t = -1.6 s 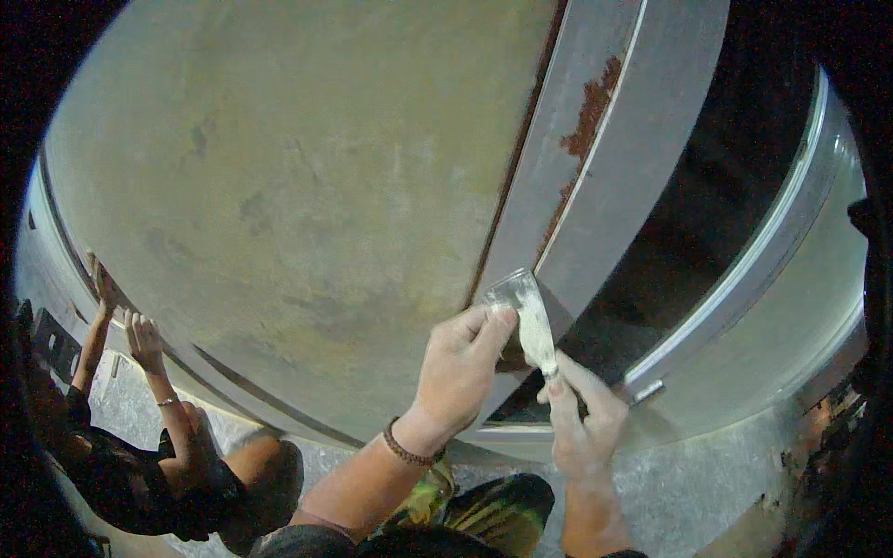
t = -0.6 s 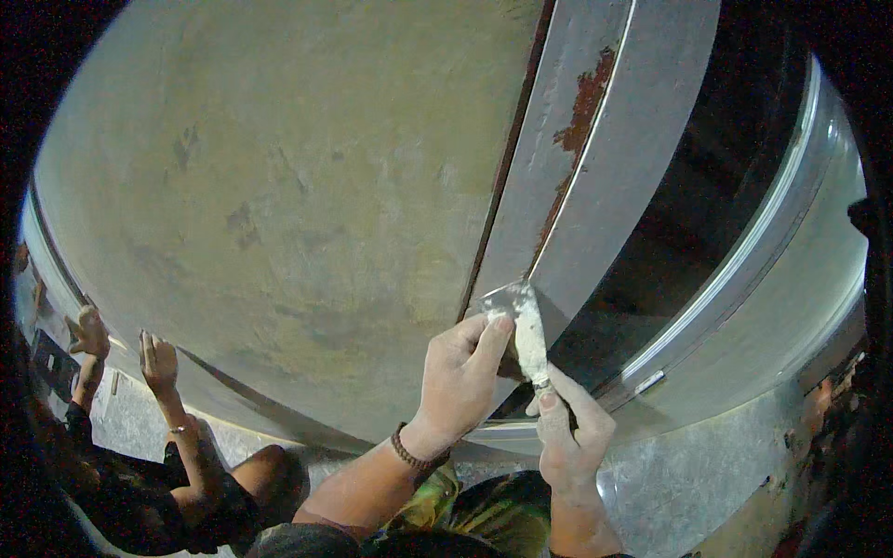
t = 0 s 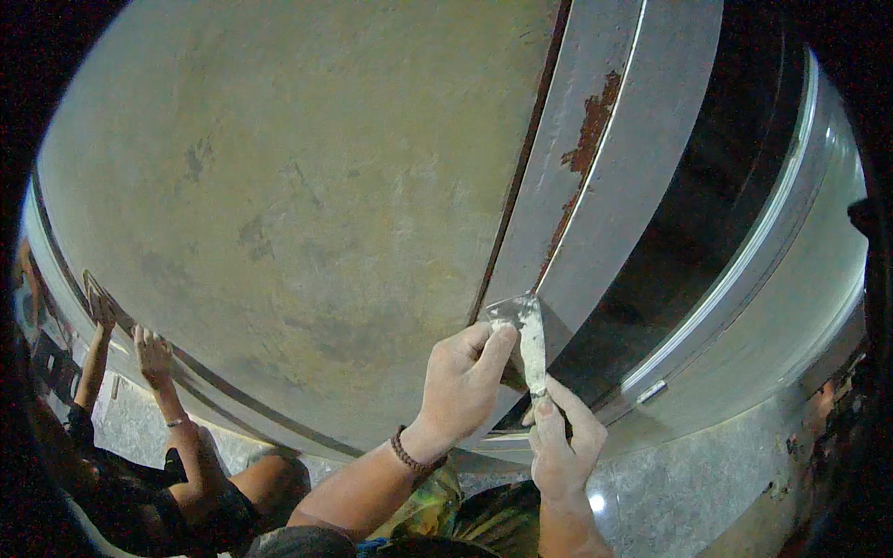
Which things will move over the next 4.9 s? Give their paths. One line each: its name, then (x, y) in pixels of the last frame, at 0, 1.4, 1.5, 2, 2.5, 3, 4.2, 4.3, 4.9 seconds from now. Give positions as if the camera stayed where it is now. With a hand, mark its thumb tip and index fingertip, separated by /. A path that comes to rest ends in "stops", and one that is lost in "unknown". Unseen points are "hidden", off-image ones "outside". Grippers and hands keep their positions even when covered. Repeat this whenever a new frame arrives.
metal putty knife with white residue: (533, 360) (547, 361) (557, 354) (555, 348) (577, 314) (584, 288) (561, 299) stops
left hand: (508, 329)/(512, 352) (532, 330)/(529, 349) (541, 333)/(534, 352) (543, 313)/(536, 334) (561, 283)/(565, 311) (565, 260)/(560, 290) (540, 262)/(542, 286) (541, 260)/(544, 283) (545, 258)/(547, 283)
right hand: (539, 407)/(538, 382) (557, 398)/(551, 378) (561, 400)/(555, 379) (565, 383)/(556, 367) (587, 364)/(574, 343) (593, 347)/(578, 327) (572, 349)/(558, 330) (574, 348)/(561, 329) (581, 345)/(568, 325)

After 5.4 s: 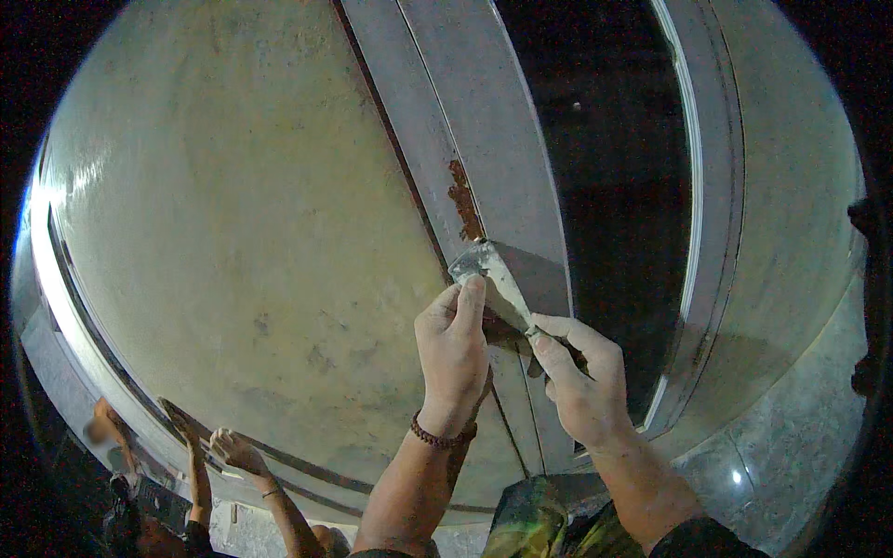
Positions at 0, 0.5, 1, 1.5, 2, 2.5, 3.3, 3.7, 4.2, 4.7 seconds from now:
metal putty knife with white residue: (512, 300) (504, 291) (513, 269) (619, 410) (640, 308) (568, 212) (567, 235) (533, 240) (585, 348) hidden
left hand: (473, 281)/(496, 302) (468, 275)/(488, 294) (476, 248)/(501, 272) (492, 276)/(490, 220) (451, 295)/(445, 243) (457, 299)/(435, 249) (459, 303)/(435, 252) (454, 307)/(431, 257) (490, 311)/(473, 250) (564, 314)/(555, 248)
right hand: (538, 345)/(528, 334) (532, 332)/(522, 320) (545, 304)/(534, 296) (630, 434)/(628, 422) (703, 299)/(714, 277) (709, 116)/(670, 134) (727, 174)/(691, 200) (694, 145)/(658, 183) (664, 293)/(649, 317) (677, 436)/(673, 424)

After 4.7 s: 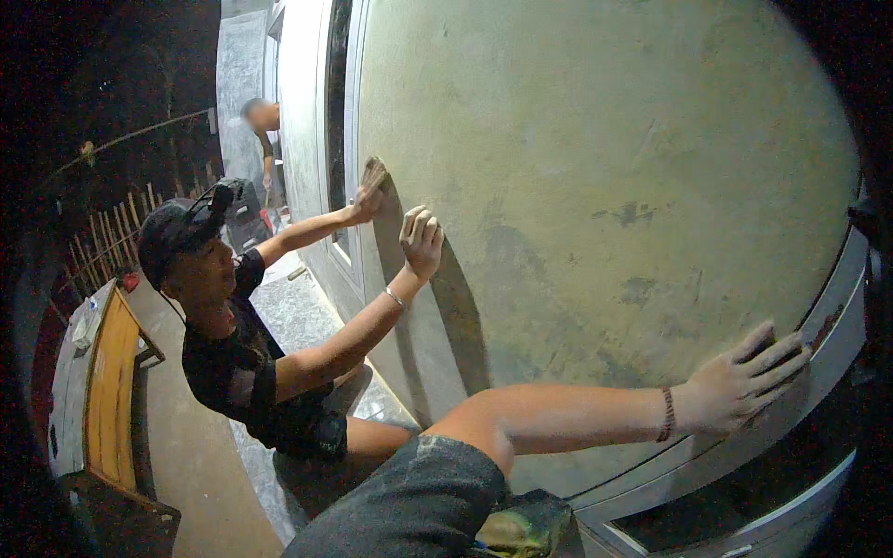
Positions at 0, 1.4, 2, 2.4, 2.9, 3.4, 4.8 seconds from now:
metal putty knife with white residue: hidden (724, 437) (762, 381) (751, 351) (756, 352) (756, 347) (756, 318)
left hand: (749, 419)/(790, 376) (711, 401)/(730, 368) (734, 355)/(762, 340) (726, 332)/(750, 317) (725, 329)/(755, 316) (726, 325)/(753, 314) (727, 292)/(753, 269)
right hand: outside/(679, 556) (687, 484)/(728, 455) (746, 432)/(771, 398) (739, 408)/(763, 370) (743, 409)/(769, 370) (740, 408)/(765, 370) (750, 367)/(773, 330)

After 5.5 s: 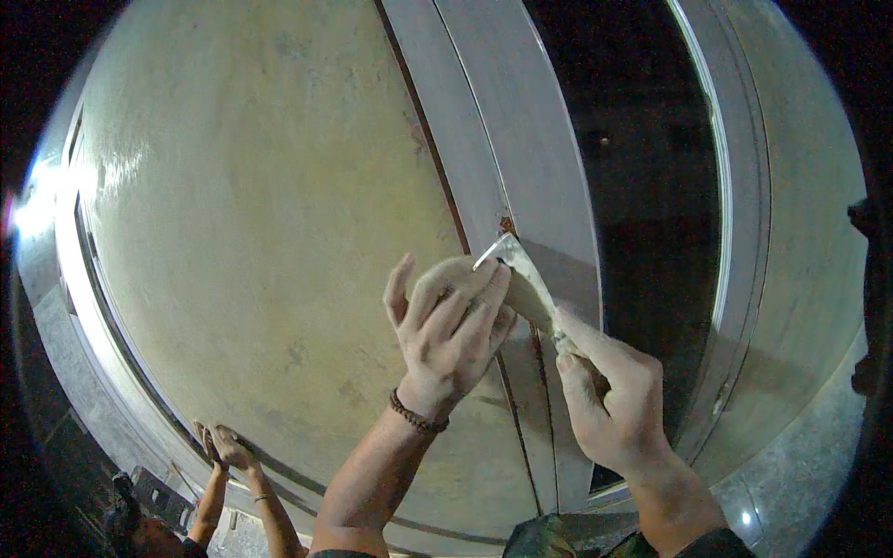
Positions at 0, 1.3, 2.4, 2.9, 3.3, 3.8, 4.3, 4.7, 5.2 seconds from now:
metal putty knife with white residue: (537, 303) (539, 331) (596, 400) (618, 490) (608, 515) (583, 518) (568, 507) (570, 463) (574, 394)
left hand: (497, 309)/(500, 273) (500, 321)/(508, 291) (491, 300)/(477, 242) (512, 428)/(511, 373) (566, 542)/(570, 534) (583, 517)/(598, 506) (563, 508)/(590, 496) (566, 460)/(595, 445) (562, 372)/(594, 374)
right hand: (568, 354)/(562, 306) (570, 366)/(565, 323) (604, 439)/(603, 412) (624, 519)/(620, 510) (609, 540)/(610, 531) outside/(599, 539) (574, 554)/(583, 520) (583, 508)/(587, 481) (585, 456)/(577, 437)

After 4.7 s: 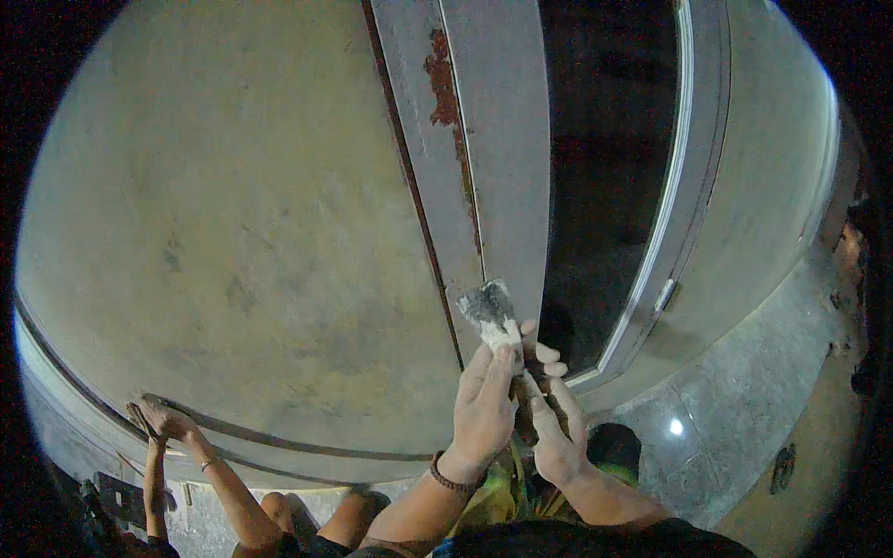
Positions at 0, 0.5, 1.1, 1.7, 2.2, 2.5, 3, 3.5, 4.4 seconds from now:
metal putty knife with white residue: (507, 346) (502, 255) (504, 255) (507, 248) (519, 170) (524, 94) (514, 153) (503, 110) (506, 152)
left hand: (502, 339)/(532, 321) (486, 222)/(525, 229) (495, 216)/(528, 233) (494, 200)/(528, 219) (499, 118)/(541, 144) (505, 46)/(546, 71) (501, 103)/(532, 127) (473, 61)/(508, 79) (419, 207)/(427, 168)
right hand: (530, 401)/(528, 369) (524, 333)/(511, 311) (520, 344)/(514, 314) (518, 333)/(512, 303) (546, 251)/(519, 231) (561, 158)/(529, 156) (542, 217)/(525, 204) (541, 195)/(543, 133) (538, 234)/(536, 174)

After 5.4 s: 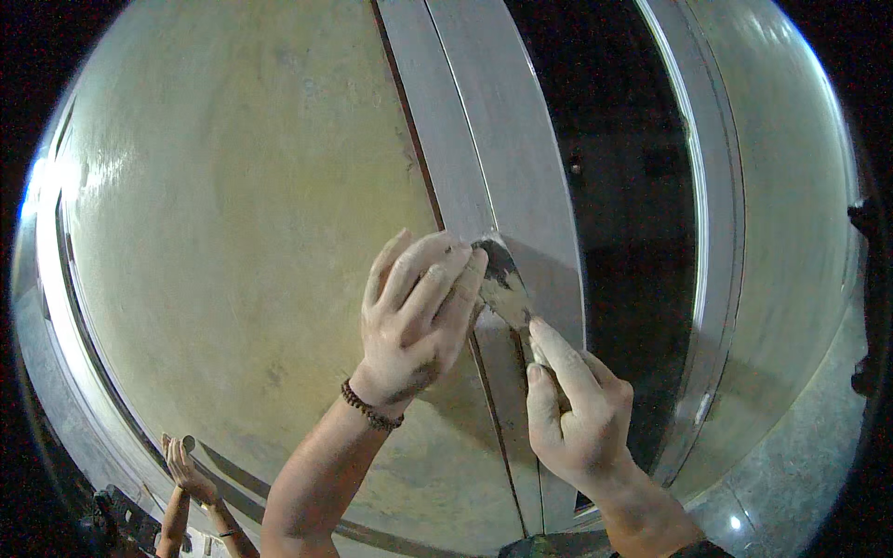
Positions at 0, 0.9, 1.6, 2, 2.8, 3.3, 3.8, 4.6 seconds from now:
metal putty knife with white residue: (515, 306) (493, 296) (494, 290) (487, 279) (482, 277) (482, 278) (483, 282) (484, 226)
left hand: (469, 296)/(480, 255) (445, 274)/(466, 238) (441, 277)/(466, 234) (439, 262)/(463, 219) (438, 263)/(461, 221) (437, 263)/(459, 223) (436, 255)/(465, 220) (434, 218)/(460, 171)
right hand: (533, 366)/(539, 318) (503, 360)/(516, 304) (506, 360)/(518, 311) (496, 345)/(512, 294) (491, 346)/(507, 293) (497, 351)/(507, 300) (491, 342)/(505, 287) (501, 300)/(515, 247)

